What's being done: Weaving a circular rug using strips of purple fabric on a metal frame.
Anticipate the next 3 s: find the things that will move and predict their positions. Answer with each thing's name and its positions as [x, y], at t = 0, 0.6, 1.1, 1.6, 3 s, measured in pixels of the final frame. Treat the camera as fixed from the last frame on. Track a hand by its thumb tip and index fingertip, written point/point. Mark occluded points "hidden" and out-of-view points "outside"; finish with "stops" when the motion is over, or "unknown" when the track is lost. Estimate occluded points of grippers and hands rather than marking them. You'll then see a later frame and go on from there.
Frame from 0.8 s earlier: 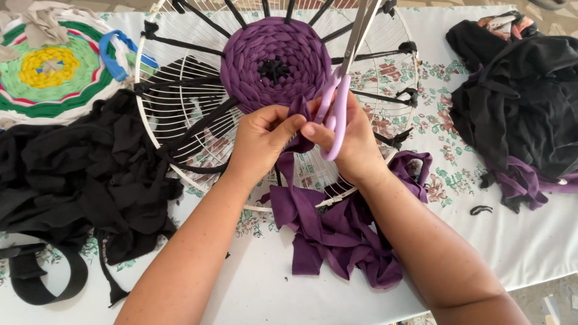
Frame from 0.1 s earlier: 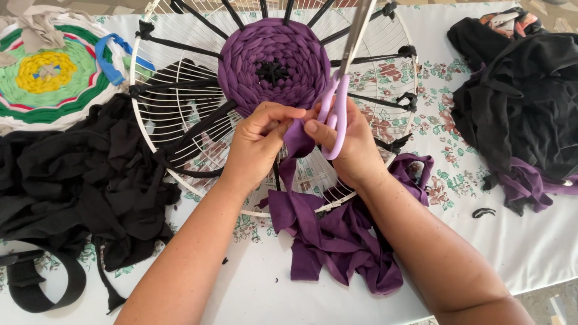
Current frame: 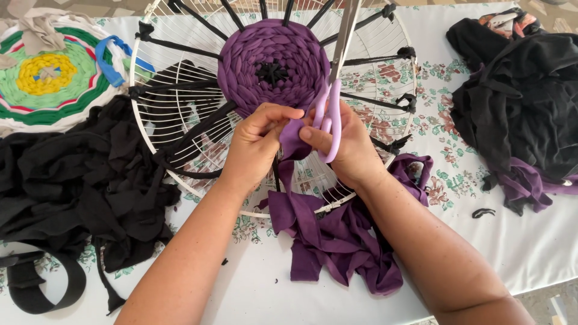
scissors with lilac handles: [332, 83] [353, 79] [348, 82] [351, 78] [313, 123]
left hand: [290, 123]/[300, 115] [298, 123]/[297, 120] [301, 126]/[296, 122] [301, 125]/[298, 122] [267, 105]/[271, 97]
right hand: [302, 133]/[311, 113] [309, 127]/[326, 103] [307, 126]/[327, 104] [313, 123]/[327, 97] [321, 165]/[341, 125]

